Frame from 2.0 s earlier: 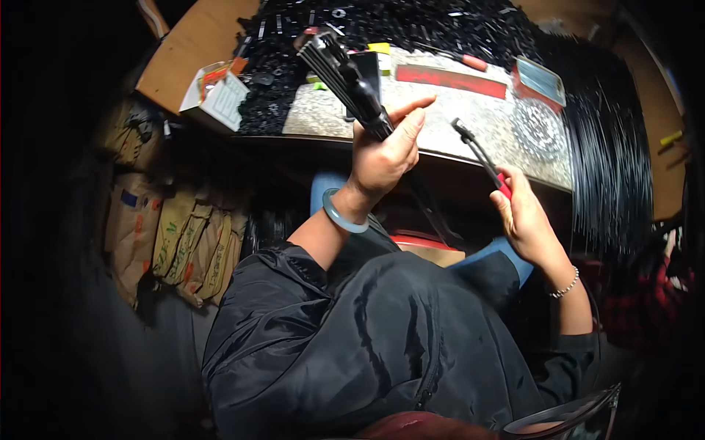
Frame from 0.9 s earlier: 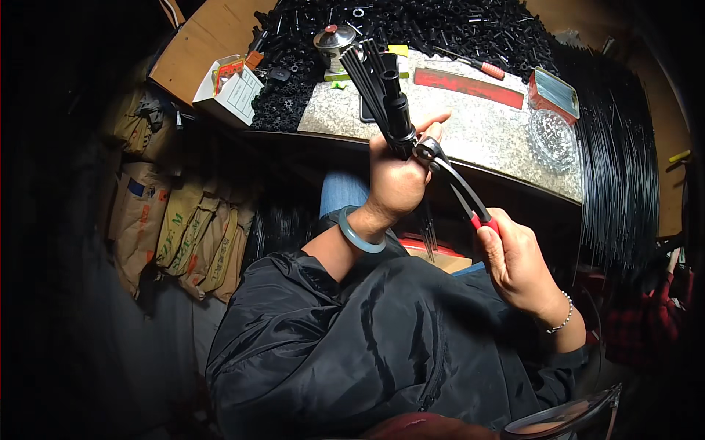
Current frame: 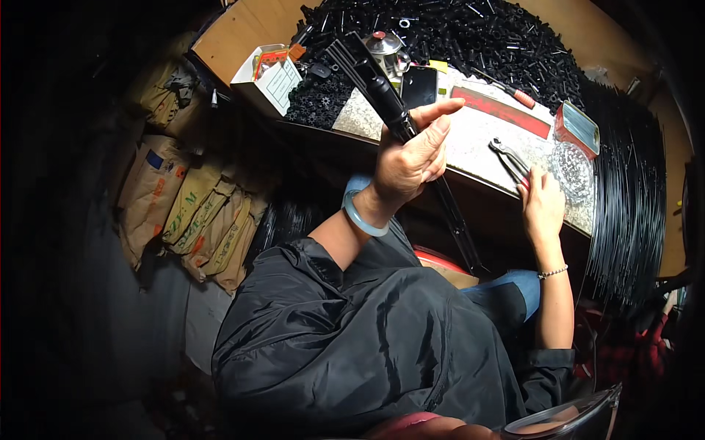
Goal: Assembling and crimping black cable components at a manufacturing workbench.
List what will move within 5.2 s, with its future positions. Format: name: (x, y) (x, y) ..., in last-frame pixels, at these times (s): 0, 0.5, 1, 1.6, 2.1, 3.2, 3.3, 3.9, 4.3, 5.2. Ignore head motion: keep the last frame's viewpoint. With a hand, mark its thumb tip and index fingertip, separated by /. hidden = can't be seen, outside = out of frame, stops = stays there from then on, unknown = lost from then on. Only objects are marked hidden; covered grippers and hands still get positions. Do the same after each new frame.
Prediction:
black umbrella rib assembly: (410, 143) (451, 212) (411, 183) (415, 181) (435, 188) (431, 190) (431, 190) (438, 192) (441, 192) (440, 182)
red-handled pincers: (518, 170) (526, 175) (526, 175) (525, 171) (508, 233) (500, 244) (499, 245) (509, 253) (514, 248) (501, 241)
left hand: (443, 119)/(461, 103) (425, 142)/(452, 144) (407, 138)/(429, 121) (460, 171)/(463, 140) (475, 183)/(477, 151) (477, 190)/(481, 161) (477, 191)/(482, 162) (474, 195)/(477, 160) (477, 195)/(477, 161) (481, 178)/(482, 162)
right hand: (524, 188)/(535, 170) (495, 313)/(527, 231) (470, 286)/(452, 284) (530, 192)/(535, 193) (514, 272)/(517, 277) (505, 282)/(511, 284) (506, 283)/(513, 284) (519, 283)/(517, 299) (522, 280)/(520, 298) (499, 283)/(515, 282)

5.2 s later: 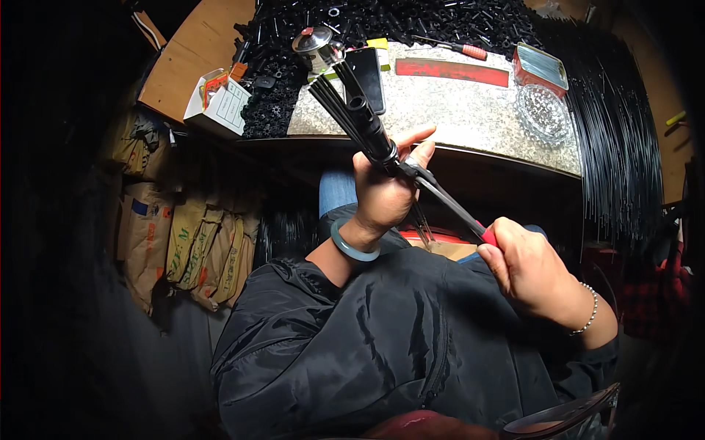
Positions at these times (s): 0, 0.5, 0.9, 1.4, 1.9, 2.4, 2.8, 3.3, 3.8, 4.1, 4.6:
black umbrella rib assembly: (390, 163) (389, 167) (393, 170) (393, 178) (360, 151) (387, 211) (495, 222) (515, 186) (502, 210) (500, 207) (503, 212)
red-handled pincers: (460, 212) (459, 217) (460, 221) (472, 220) (481, 138) (494, 125) stops
left hand: (433, 147)/(430, 129) (432, 154)/(431, 132) (443, 160)/(442, 136) (439, 164)/(435, 142) (405, 134)/(404, 108) (296, 173)/(330, 171) (471, 227)/(476, 213) (505, 182)/(517, 159) (356, 95)/(334, 78) (387, 79)/(344, 59) (392, 73)/(346, 56)
right hand: (479, 254)/(497, 249) (488, 256)/(502, 250) (492, 242)/(489, 264) (495, 253)/(515, 256) (496, 170)/(507, 158) (443, 296)/(451, 240) (476, 206)/(476, 223) (540, 171)/(508, 134) (572, 203)/(548, 182) (572, 197)/(549, 180) (588, 199)/(561, 177)

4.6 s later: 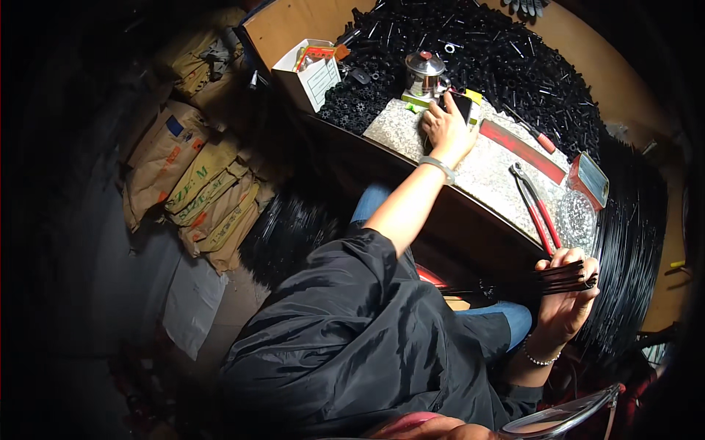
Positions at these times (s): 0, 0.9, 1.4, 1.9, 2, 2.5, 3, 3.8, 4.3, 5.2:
black umbrella rib assembly: (531, 285) (531, 259) (531, 260) (531, 258) (530, 257) (526, 258) (523, 261) (533, 266) stops
black plastic notched cap: hidden hidden hidden (586, 201) (586, 207) (585, 215) (581, 220) (574, 227) (573, 230) (561, 223)
left hand: (474, 127)/(444, 92) (358, 104)/(357, 99) (485, 105)/(494, 98) (580, 190)/(593, 187) (580, 195)/(593, 193) (578, 205)/(590, 200) (571, 223)/(585, 205) (563, 233)/(582, 220) (560, 234)/(578, 226) (555, 233)/(572, 216)
right hand: (595, 297)/(580, 275) (544, 247)/(552, 244) (541, 243)/(538, 242) (539, 251)/(529, 247) (537, 249)/(528, 245) (534, 245)/(527, 240) (534, 244)/(528, 236) (543, 248)/(533, 237) (543, 248)/(536, 233) (546, 245)/(541, 242)

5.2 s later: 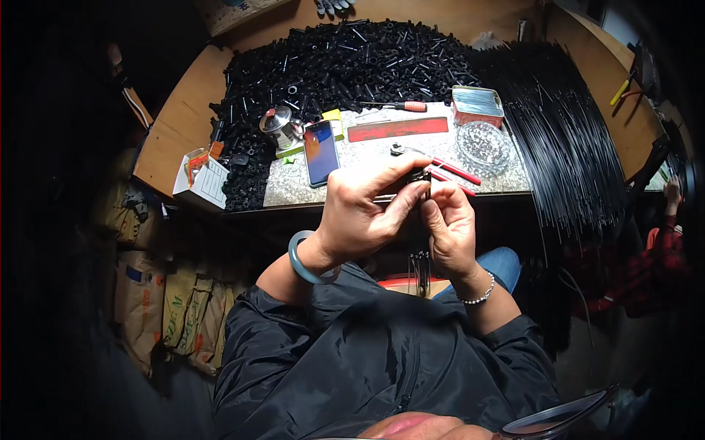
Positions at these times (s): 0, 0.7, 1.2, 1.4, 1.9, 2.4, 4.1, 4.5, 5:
black umbrella rib assembly: (421, 229) (416, 238) (416, 214) (414, 215) (394, 221) (368, 219) (374, 219) (383, 220) (385, 218)
red-handled pincers: (438, 167) (438, 167) (438, 167) (438, 167) (438, 167) (426, 163) (435, 232) (436, 252) (434, 227)
black plastic notched cap: (416, 176) (409, 189) (409, 164) (405, 171) (391, 194) (359, 189) (373, 197) (382, 200) (385, 198)
left hand: (419, 188)/(423, 162) (420, 201)/(436, 166) (423, 182)/(428, 127) (421, 174)/(416, 119) (417, 183)/(433, 181) (379, 172)/(395, 168) (396, 183)/(404, 167) (404, 187)/(413, 171) (405, 185)/(413, 167)
right hand: (424, 202)/(421, 202) (426, 214)/(397, 237) (405, 201)/(402, 197) (403, 202)/(407, 195) (418, 229)/(426, 193) (441, 184)/(449, 179) (470, 268)/(458, 236) (456, 297)/(440, 269) (454, 253)/(439, 219)

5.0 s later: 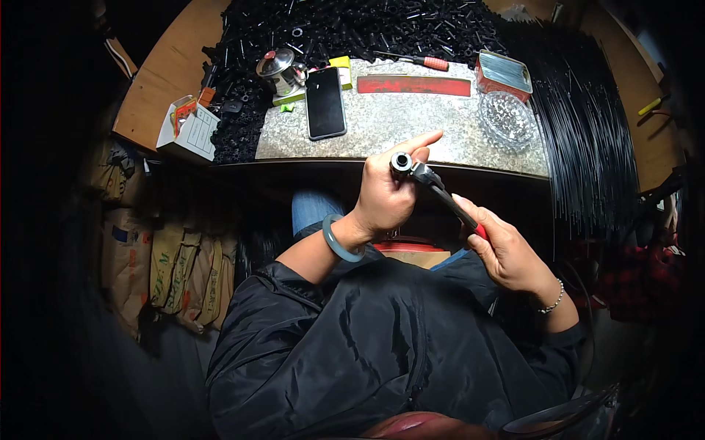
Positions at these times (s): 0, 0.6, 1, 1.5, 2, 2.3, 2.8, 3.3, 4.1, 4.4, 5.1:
black umbrella rib assembly: (399, 187) (396, 188) (405, 191) (412, 187) (425, 194) (419, 198) (418, 204) (402, 192) (397, 179) (393, 175) (390, 166)
red-handled pincers: (455, 206) (495, 117) (483, 107) (512, 99) (448, 258) (443, 261) (437, 273) (468, 147) (462, 201) (455, 198) (467, 181)
black plastic notched cap: (401, 163) (391, 161) (401, 166) (406, 164) (429, 175) (422, 178) (422, 183) (400, 164) (399, 154) (398, 149) (396, 135)
left hand: (427, 152)/(437, 131) (419, 146)/(429, 128) (429, 153)/(439, 138) (436, 149)/(446, 135) (457, 165)/(465, 144) (456, 174)/(464, 149) (465, 191)/(460, 149) (436, 154)/(448, 137) (424, 142)/(436, 126) (423, 137)/(434, 125) (420, 127)/(434, 111)
right hand: (470, 236)/(459, 196) (512, 140)/(512, 131) (506, 120)/(504, 117) (519, 117)/(517, 110) (439, 203)/(451, 179) (430, 203)/(445, 181) (426, 205)/(443, 187) (463, 190)/(453, 167) (478, 236)/(484, 230) (466, 229)/(465, 229) (482, 207)/(486, 194)

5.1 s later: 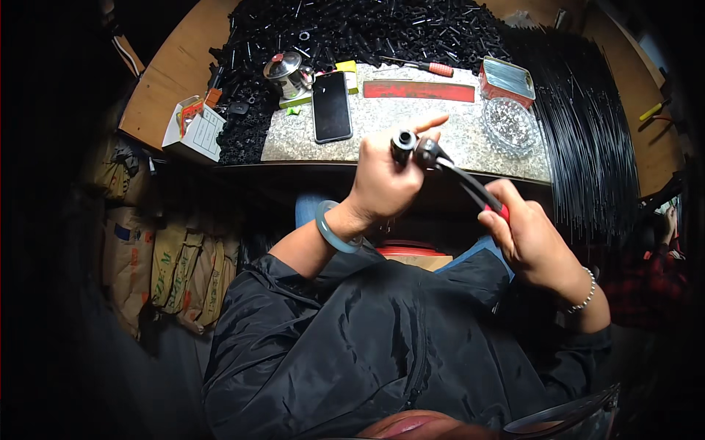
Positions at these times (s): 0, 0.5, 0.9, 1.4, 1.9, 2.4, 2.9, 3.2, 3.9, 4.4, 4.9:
black umbrella rib assembly: (398, 170) (439, 203) (316, 153) hidden hidden hidden hidden hidden hidden hidden hidden
red-handled pincers: (471, 187) (481, 154) (482, 145) (493, 151) stops
black plastic notched cap: (404, 141) (469, 145) hidden hidden hidden hidden hidden hidden hidden hidden hidden
bunch of loose black ribs: hidden hidden hidden hidden hidden hidden (595, 126) (609, 128) (631, 135) (648, 101) (569, 35)
left hand: (427, 133)/(441, 118) (439, 229)/(429, 199) (332, 169)/(310, 145) (289, 298)/(276, 293) (300, 235)/(288, 221) (325, 217)/(319, 198) (339, 219)/(336, 198) (349, 222)/(348, 200) (369, 225)/(370, 203) (441, 180)/(452, 144) (485, 52)/outside
right hand: (485, 213)/(489, 200) (498, 172)/(499, 152) (498, 161)/(497, 141) (516, 169)/(520, 159) (576, 149)/(589, 147) (582, 138)/(588, 134) (592, 133)/(593, 136) (610, 130)/(613, 138) (630, 129)/(636, 144) (650, 117)/(655, 146) (607, 72)/(615, 101)

